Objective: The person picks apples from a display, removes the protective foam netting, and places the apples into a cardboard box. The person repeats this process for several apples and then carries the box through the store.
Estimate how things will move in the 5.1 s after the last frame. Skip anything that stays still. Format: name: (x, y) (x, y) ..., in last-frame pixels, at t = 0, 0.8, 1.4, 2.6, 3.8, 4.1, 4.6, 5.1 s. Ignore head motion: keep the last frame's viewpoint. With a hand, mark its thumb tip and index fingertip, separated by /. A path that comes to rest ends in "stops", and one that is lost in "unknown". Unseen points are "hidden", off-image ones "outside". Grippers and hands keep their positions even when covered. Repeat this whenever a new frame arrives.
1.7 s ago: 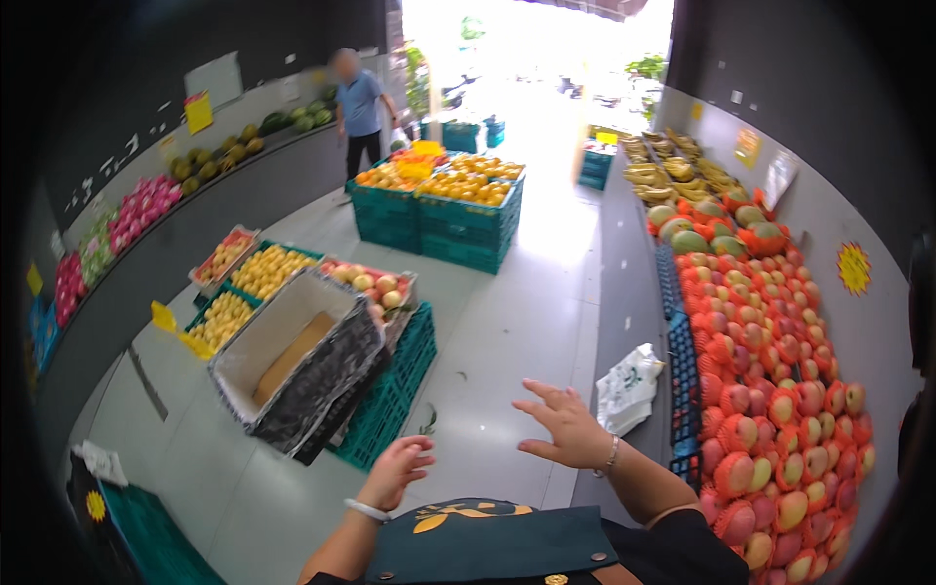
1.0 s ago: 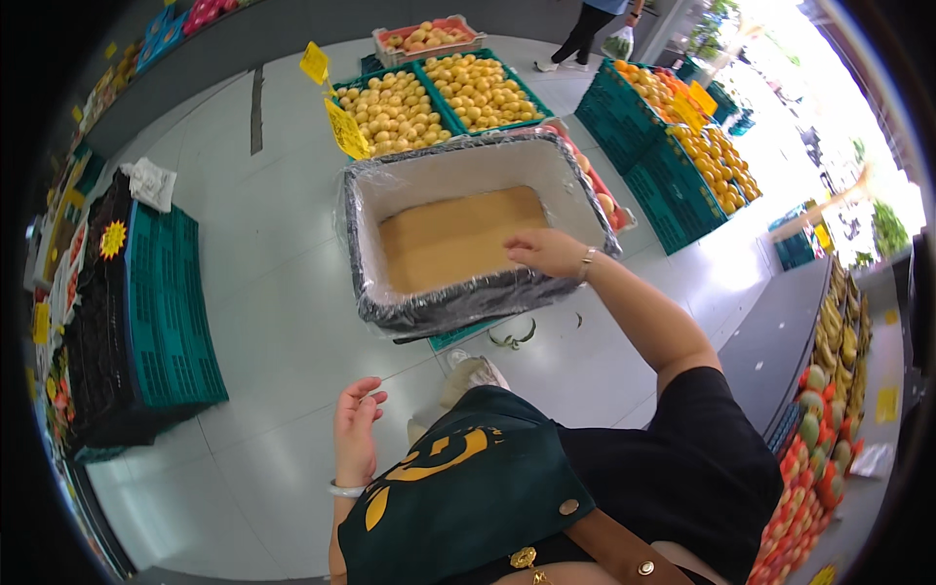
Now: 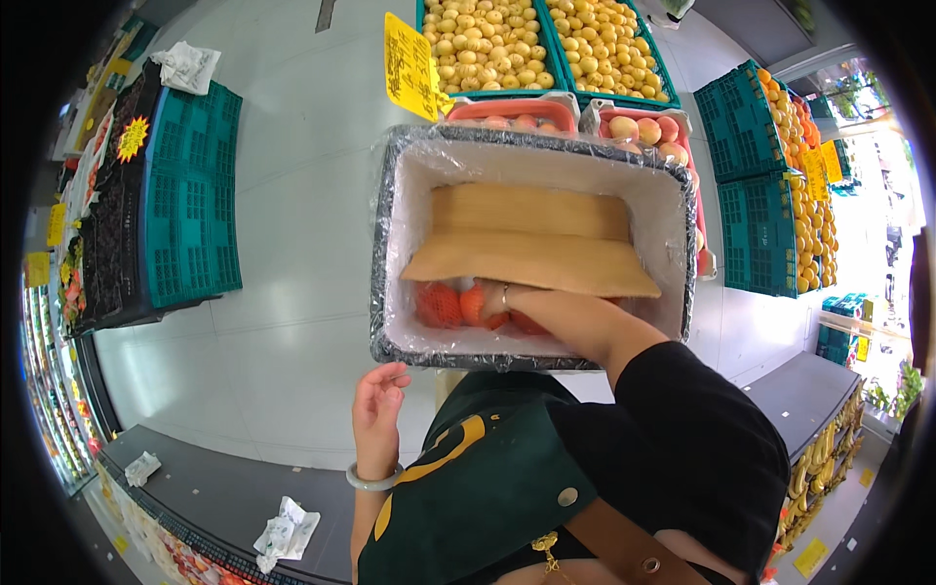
apple in orange foam net: (480, 304) (450, 414) (529, 554) outside outside hidden hidden hidden
left hand: (394, 389)/(397, 368) (439, 416)/(479, 345) (501, 561)/(565, 531) outside outside outside (430, 528)/(442, 514) (362, 456)/(350, 430)
right hand: (478, 323)/(475, 294) (455, 439)/(454, 404) (510, 566)/(522, 569) outside outside outside (586, 569)/(614, 552) (519, 279)/(523, 267)

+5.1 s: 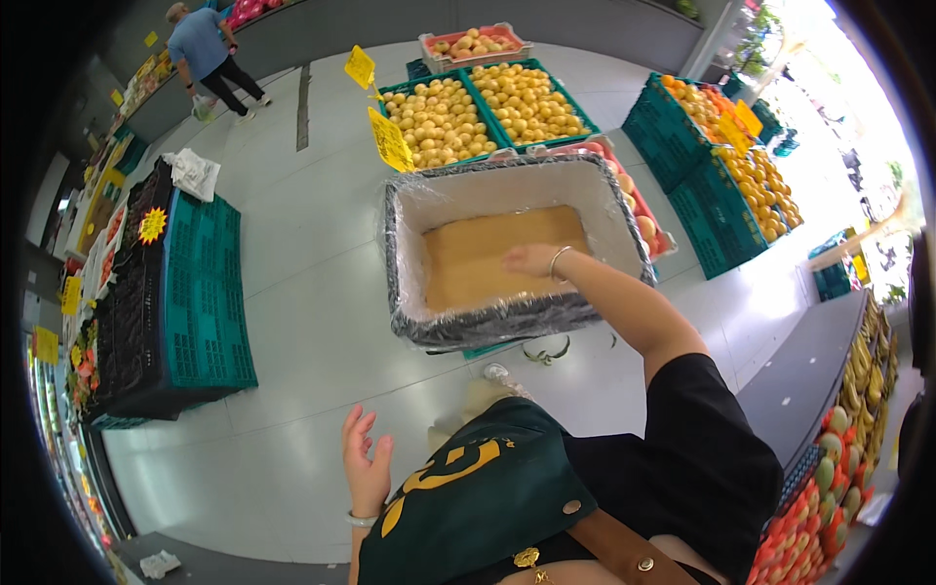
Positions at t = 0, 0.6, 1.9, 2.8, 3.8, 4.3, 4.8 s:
apple in orange foam net: hidden (447, 327) (462, 322) (443, 285) (431, 304) (428, 298) (472, 330)
brown cardboard sheet: (497, 256) (507, 248) (496, 258) (521, 245) stops
left hand: (389, 443)/(376, 420) (405, 419)/(383, 404) (409, 394)/(386, 375) (456, 296)/(418, 261) (435, 328)/(403, 291) (435, 317)/(397, 279) (431, 325)/(470, 308)
right hand: (503, 275)/(505, 273) (479, 324)/(466, 293) (453, 326)/(453, 291) (473, 293)/(453, 258) (449, 279)/(445, 274) (461, 283)/(467, 267) (496, 371)/(515, 352)

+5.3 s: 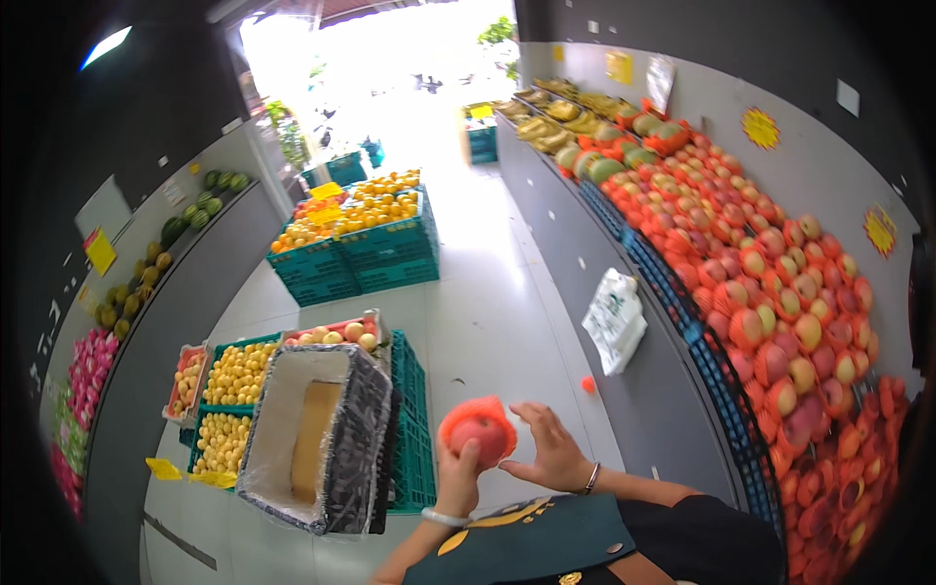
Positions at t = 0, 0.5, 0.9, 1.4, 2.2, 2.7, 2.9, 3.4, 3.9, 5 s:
apple in orange foam net: (478, 433) (806, 331) (866, 312) (860, 319) hidden hidden hidden hidden hidden hidden
brown cardboard sheet: (313, 439) (313, 439) (313, 439) (313, 439) (313, 439) (313, 439) (313, 439) (358, 464) (279, 462) (254, 475)
apple in orange foam net: hidden hidden hidden hidden hidden hidden hidden hidden (292, 426) (316, 473)
left hand: (473, 440)/(458, 414) (672, 436)/(669, 400) (675, 426)/(667, 411) (706, 414)/(699, 404) (629, 440)/(622, 427) (422, 497)/(412, 484) (373, 518)/(362, 508) (340, 532)/(335, 532) (313, 455)/(305, 447) (290, 487)/(306, 478)
right hand: (501, 464)/(511, 415) (799, 348)/(815, 320) (866, 319)/(877, 305) (860, 326)/(872, 308) (715, 357)/(707, 325) (479, 433)/(453, 415) (387, 406)/(368, 391) (351, 409)/(358, 394) (251, 447)/(264, 461) (298, 458)/(309, 473)

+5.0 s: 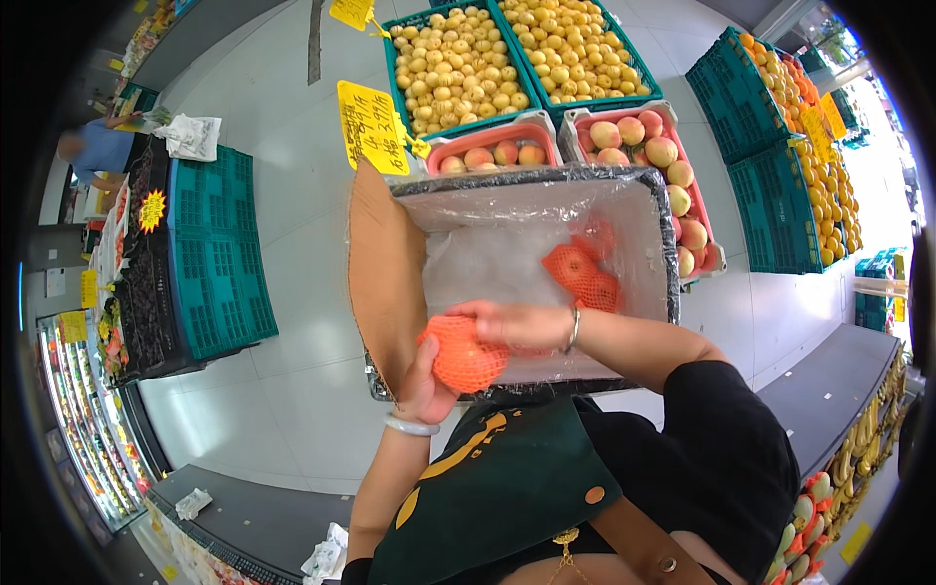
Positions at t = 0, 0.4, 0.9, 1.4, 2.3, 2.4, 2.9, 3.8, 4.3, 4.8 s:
apple in orange foam net: (465, 352) (385, 437) (424, 464) (403, 486) (463, 543) (473, 554) outside outside outside outside
apple in orange foam net: hidden (512, 326) (533, 314) (440, 532) outside outside outside outside outside outside
left hand: (422, 332)/(454, 317) (334, 395)/(402, 401) (460, 423)/(485, 374) (447, 459)/(481, 378) outside/(572, 564) outside/(579, 574) outside outside outside outside
right hand: (480, 307)/(470, 291) (509, 344)/(509, 315) (528, 320)/(534, 273) (467, 495)/(472, 466) (567, 577)/(570, 583) (567, 583)/outside outside outside outside outside

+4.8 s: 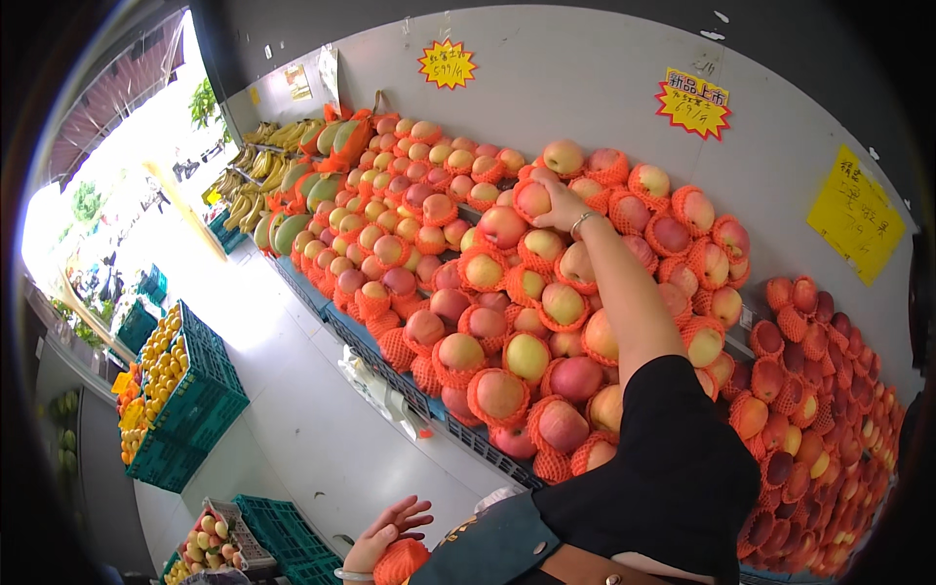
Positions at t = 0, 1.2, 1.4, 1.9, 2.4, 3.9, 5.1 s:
apple in orange foam net: (401, 563) (362, 578) (339, 498) (328, 510) (334, 523) (311, 490) (500, 334)
left hand: (395, 521)/(415, 498) (328, 560)/(360, 542) (313, 510)/(317, 474) (339, 520)/(310, 477) (335, 544)/(301, 486) (287, 518)/(299, 472) (393, 515)/(376, 489)
right hand: (536, 222)/(538, 176) (390, 411)/(379, 367) (366, 518)/(337, 458) (336, 521)/(327, 485) (326, 486)/(319, 469) (343, 500)/(350, 472) (499, 355)/(507, 297)

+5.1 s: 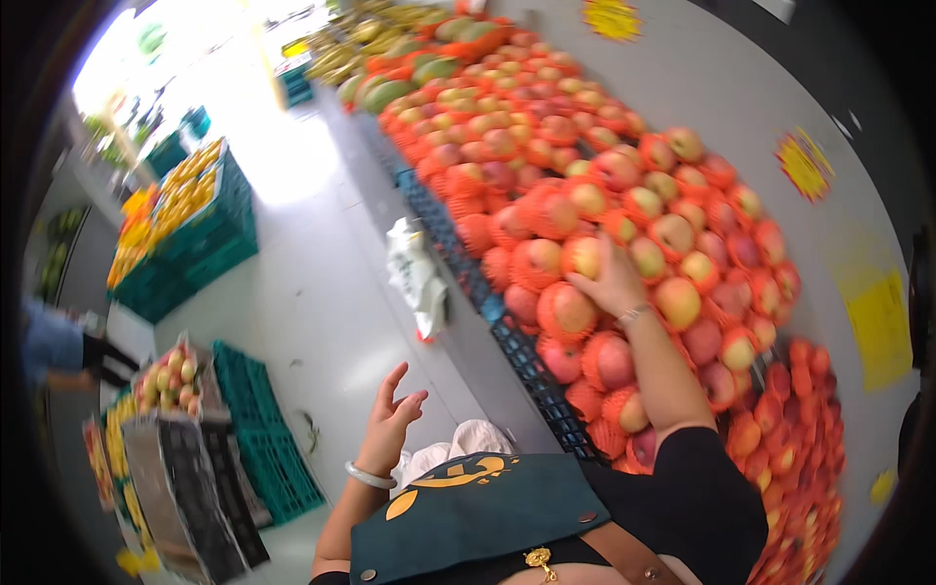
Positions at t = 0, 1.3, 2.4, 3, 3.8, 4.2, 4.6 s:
apple in orange foam net: hidden (189, 464) (190, 542) (194, 561) (195, 570) outside outside
apple in orange foam net: hidden (194, 444) (223, 433) (222, 432) (197, 547) (231, 577) (217, 565)
apple in orange foam net: hidden hidden (189, 441) (189, 441) (187, 443) (206, 442) (219, 477)
left hand: (423, 395)/(408, 363) (212, 553)/(203, 546) (190, 566)/(185, 533) (183, 558)/(190, 533) (187, 565)/(190, 542) outside/(225, 570) (206, 578)/(207, 560)
right hand: (576, 276)/(604, 230) (186, 463)/(182, 453) (226, 451)/(216, 438) (220, 439)/(216, 430) (197, 471)/(187, 457) (208, 453)/(191, 439) (218, 480)/(212, 484)

